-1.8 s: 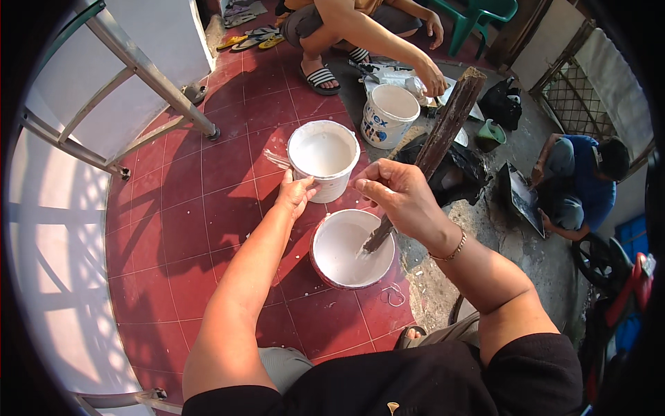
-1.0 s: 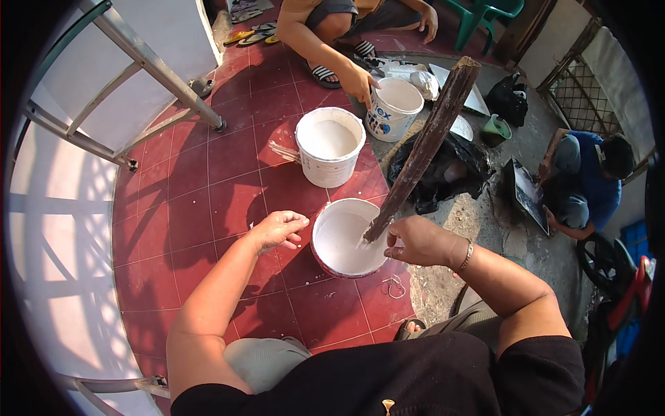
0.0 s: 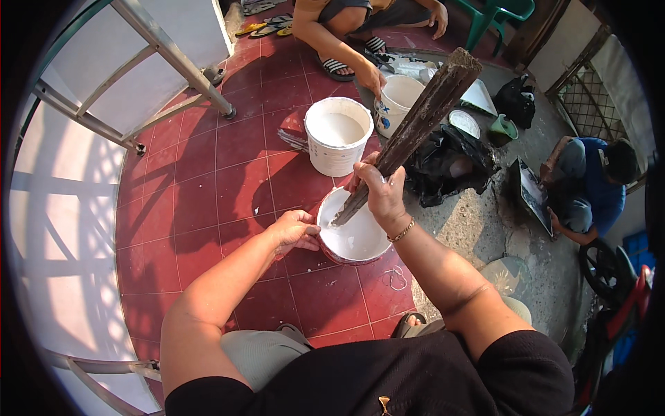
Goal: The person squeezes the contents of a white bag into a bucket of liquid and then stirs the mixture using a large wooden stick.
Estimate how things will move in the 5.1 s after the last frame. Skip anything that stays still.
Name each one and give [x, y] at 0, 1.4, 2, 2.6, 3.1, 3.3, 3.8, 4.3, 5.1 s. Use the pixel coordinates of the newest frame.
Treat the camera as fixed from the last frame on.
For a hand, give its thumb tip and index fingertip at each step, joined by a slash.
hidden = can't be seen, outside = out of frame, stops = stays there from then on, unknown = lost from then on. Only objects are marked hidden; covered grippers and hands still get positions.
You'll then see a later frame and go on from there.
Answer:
large dark wooden stick: [407, 137] [395, 118] [392, 119] [387, 130] [384, 129] [398, 120] [393, 117] [399, 117] [398, 121]
right hand: [361, 164]/[365, 172] [356, 154]/[360, 163] [352, 152]/[355, 161] [349, 166]/[350, 172] [343, 169]/[346, 174] [363, 159]/[364, 164] [358, 153]/[360, 158] [366, 155]/[369, 161] [352, 150]/[356, 162]

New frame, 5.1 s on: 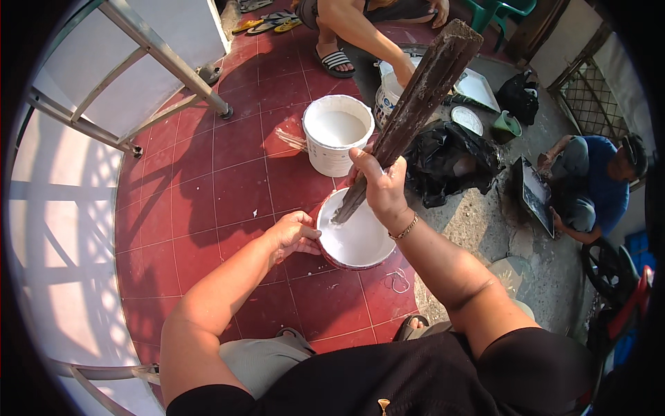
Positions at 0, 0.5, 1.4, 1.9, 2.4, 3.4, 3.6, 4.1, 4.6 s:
large dark wooden stick: [404, 125] [401, 121] [412, 117] [419, 117] [422, 120] [424, 120] [400, 134] [404, 137] [395, 129]
right hand: [354, 153]/[358, 166] [353, 154]/[357, 162] [367, 152]/[370, 162] [369, 148]/[370, 159] [374, 151]/[378, 161] [373, 153]/[377, 161] [354, 166]/[356, 175] [359, 167]/[363, 179] [349, 167]/[354, 177]

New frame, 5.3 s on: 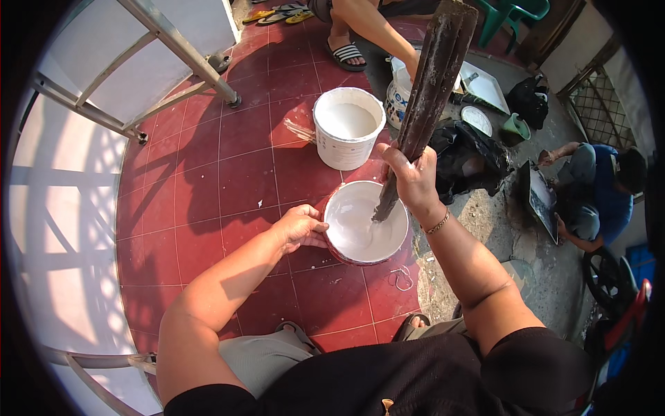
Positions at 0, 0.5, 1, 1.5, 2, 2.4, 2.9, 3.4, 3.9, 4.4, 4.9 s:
large dark wooden stick: [420, 114] [451, 125] [506, 157] [503, 156] [479, 122] [470, 145] [451, 180] stops
white paint bucket with blue print: [348, 128] [348, 128] [348, 128] [348, 128] [348, 128] [349, 125] [345, 126] [321, 145] [275, 193] [271, 196] [261, 203]
left hand: [328, 224]/[323, 218] [328, 224]/[324, 218] [325, 223]/[322, 218] [325, 224]/[321, 217] [317, 176]/[311, 193] [322, 115]/[307, 126] [325, 130]/[321, 132] [301, 161]/[301, 159] [258, 219]/[256, 221] [258, 174]/[254, 178] [240, 197]/[239, 193]
right hand: [376, 150]/[378, 160] [408, 148]/[412, 166] [569, 107]/[546, 135] [572, 104]/[543, 135] [434, 145]/[436, 169] [439, 139]/[429, 157] [418, 187]/[418, 195] [402, 240]/[412, 244] [333, 273]/[342, 266] [282, 226]/[290, 240] [288, 228]/[285, 236]

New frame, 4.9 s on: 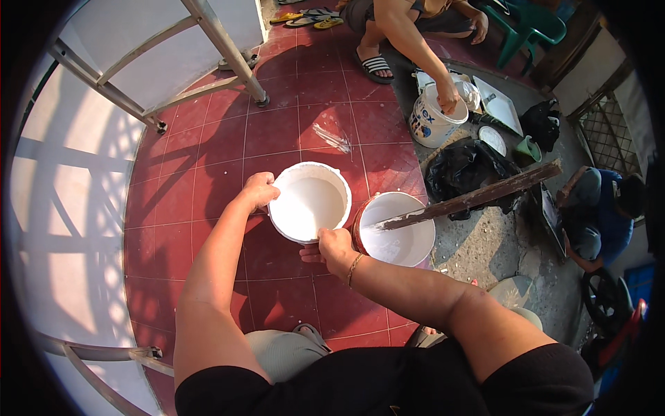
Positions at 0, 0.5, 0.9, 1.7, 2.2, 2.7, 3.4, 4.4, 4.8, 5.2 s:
white paint bucket with blue print: [310, 203] [304, 206] [337, 212] [360, 217] [363, 221] [366, 223] [334, 204] [370, 149] stops
left hand: [272, 195]/[272, 191] [256, 191]/[251, 184] [272, 195]/[269, 184] [302, 195]/[291, 188] [314, 197]/[303, 190] [321, 196]/[312, 187] [283, 179]/[272, 179] [346, 143]/[338, 149] [355, 183]/[342, 192] [365, 224]/[361, 218]
right hand: [320, 231]/[314, 237] [318, 237]/[311, 243] [338, 251]/[330, 257] [360, 261]/[347, 271] [363, 263]/[352, 274] [366, 264]/[356, 275] [353, 230]/[345, 238] [396, 154]/[394, 160] [434, 242]/[429, 235] [450, 229]/[440, 202]

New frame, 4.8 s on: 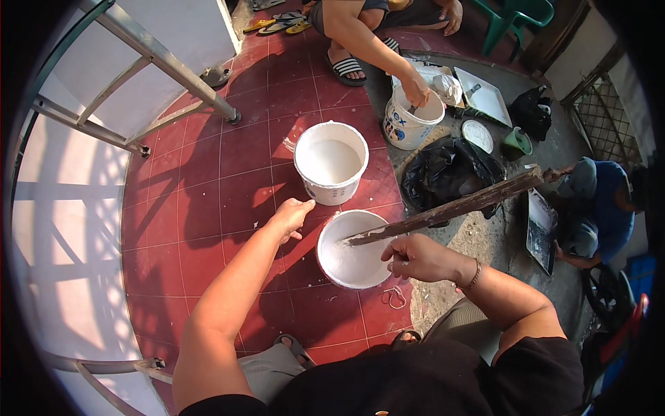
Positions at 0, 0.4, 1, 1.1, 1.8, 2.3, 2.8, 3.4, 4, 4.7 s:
large dark wooden stick: [451, 209] [453, 208] [451, 191] [451, 184] [439, 198] [424, 195] [418, 199] [417, 200] [412, 195] [420, 185]
left hand: [315, 200]/[307, 208] [328, 241]/[326, 234] [324, 252]/[324, 243] [327, 250]/[324, 243] [329, 261]/[328, 252] [331, 249]/[319, 234] stops
right hand: [391, 263]/[389, 254] [412, 246]/[405, 214] [374, 226]/[376, 217] [380, 220]/[383, 212] [385, 226]/[385, 220] [362, 231]/[361, 221] [363, 240]/[366, 233] [358, 236]/[362, 229] [356, 233]/[360, 228] [362, 221]/[367, 215]

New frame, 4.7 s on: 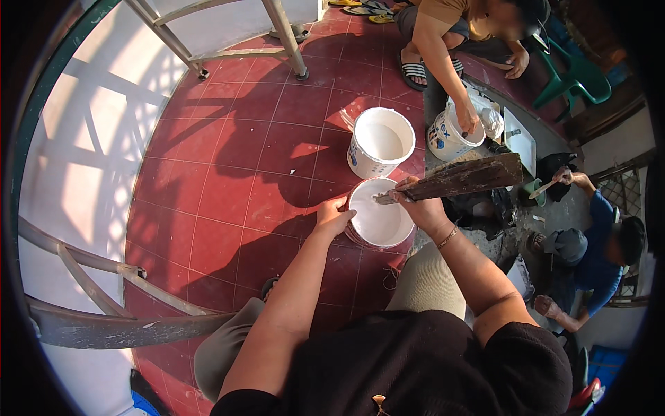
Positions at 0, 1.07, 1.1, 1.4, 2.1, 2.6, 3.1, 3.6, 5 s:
large dark wooden stick: [450, 182] [458, 188] [455, 188] [445, 182] [452, 184] [446, 182] [446, 187] [448, 187] [413, 182]
red bucket with white interior: [380, 214] [380, 214] [380, 214] [380, 214] [380, 214] [380, 214] [380, 214] [379, 214] [341, 209]
left hand: [353, 213]/[348, 195] [352, 213]/[346, 196] [352, 214]/[345, 196] [351, 214]/[345, 196] [354, 214]/[347, 195] [352, 214]/[345, 196] [357, 215]/[349, 198] [355, 215]/[348, 198] [314, 193]/[311, 185]
right hand: [393, 196]/[398, 193] [397, 195]/[402, 194] [400, 196]/[405, 194] [391, 204]/[396, 203] [395, 196]/[400, 195] [391, 196]/[394, 195] [388, 202]/[393, 200] [391, 209]/[396, 207] [352, 198]/[355, 193]

